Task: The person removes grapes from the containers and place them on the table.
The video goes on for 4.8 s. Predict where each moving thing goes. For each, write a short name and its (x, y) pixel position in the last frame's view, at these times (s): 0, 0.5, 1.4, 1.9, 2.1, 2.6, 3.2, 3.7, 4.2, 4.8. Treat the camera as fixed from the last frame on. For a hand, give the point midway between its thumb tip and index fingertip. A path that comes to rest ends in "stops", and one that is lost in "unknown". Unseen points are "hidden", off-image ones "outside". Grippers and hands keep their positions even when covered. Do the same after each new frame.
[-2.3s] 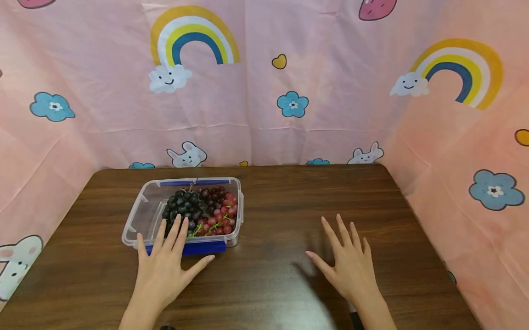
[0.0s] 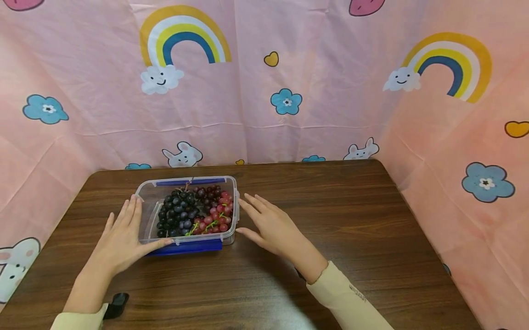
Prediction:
light red grape bunch with green stem: (216, 215) (216, 215) (210, 221) (210, 221) (210, 220) (209, 217) (206, 211) (201, 210) (204, 199) (207, 194)
right hand: (229, 214) (210, 213) (200, 223) (202, 223) (203, 223) (198, 222) (196, 216) (192, 208) (198, 199) (202, 193)

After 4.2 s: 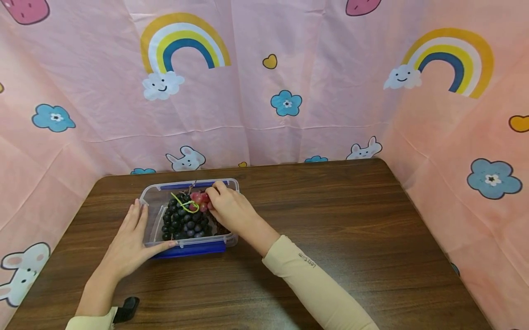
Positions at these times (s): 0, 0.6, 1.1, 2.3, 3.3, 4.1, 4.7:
light red grape bunch with green stem: (206, 201) (208, 196) (223, 186) (261, 181) (276, 185) (269, 192) (270, 194)
right hand: (200, 201) (204, 195) (218, 186) (256, 182) (268, 186) (265, 195) (266, 194)

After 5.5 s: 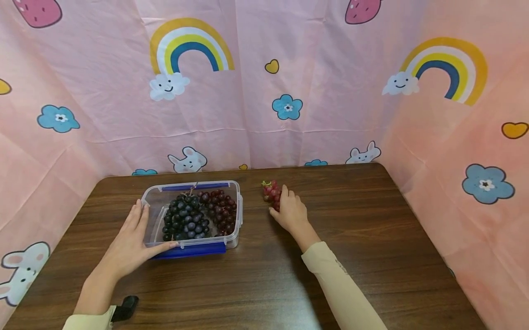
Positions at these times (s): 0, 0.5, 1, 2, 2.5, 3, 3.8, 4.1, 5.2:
dark maroon grape bunch: (222, 210) (222, 210) (222, 210) (222, 210) (222, 210) (222, 210) (209, 199) stops
left hand: (153, 222) (148, 218) (146, 211) (148, 218) (147, 219) unknown
right hand: (269, 197) (267, 196) (265, 194) (235, 189) (214, 192) (198, 199) (203, 205) (206, 207) (211, 211)

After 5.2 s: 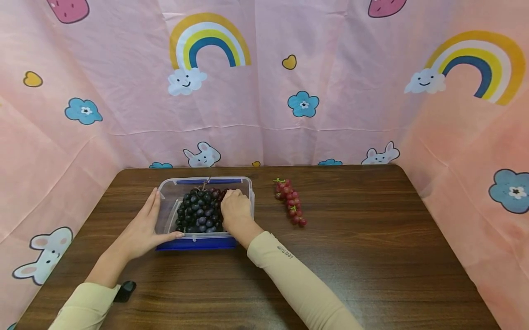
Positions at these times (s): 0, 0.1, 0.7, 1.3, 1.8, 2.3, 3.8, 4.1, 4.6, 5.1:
dark maroon grape bunch: (220, 197) (219, 197) (221, 191) (222, 186) (224, 185) (225, 183) (234, 183) (238, 188) (253, 199) (264, 207)
right hand: (223, 206) (223, 205) (221, 201) (218, 201) (218, 198) (217, 197) (230, 195) (235, 200) (248, 205) (261, 212)

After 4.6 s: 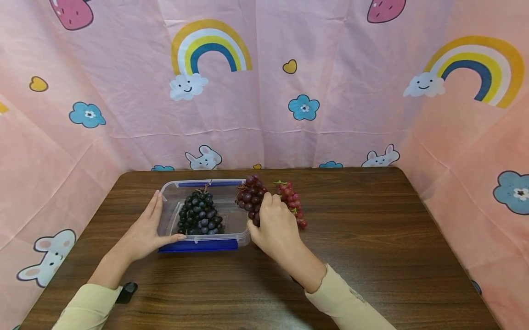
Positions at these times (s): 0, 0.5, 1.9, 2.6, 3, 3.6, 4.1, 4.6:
dark maroon grape bunch: (254, 199) (265, 207) (303, 214) (323, 211) (330, 207) (338, 201) (342, 196) (343, 195)
right hand: (249, 207) (262, 215) (300, 222) (321, 216) (327, 211) (335, 204) (338, 199) (339, 196)

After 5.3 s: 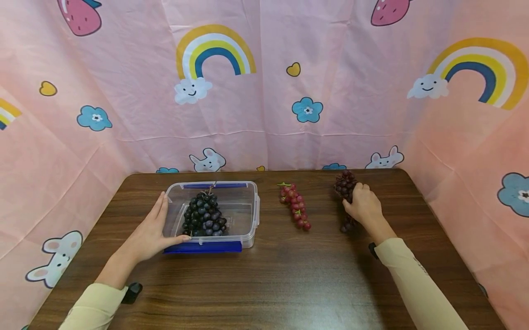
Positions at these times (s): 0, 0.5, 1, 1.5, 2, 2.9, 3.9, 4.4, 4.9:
right hand: (343, 196) (340, 192) (339, 192) (342, 196) (344, 205) (315, 214) (265, 208) (248, 206) (224, 208)

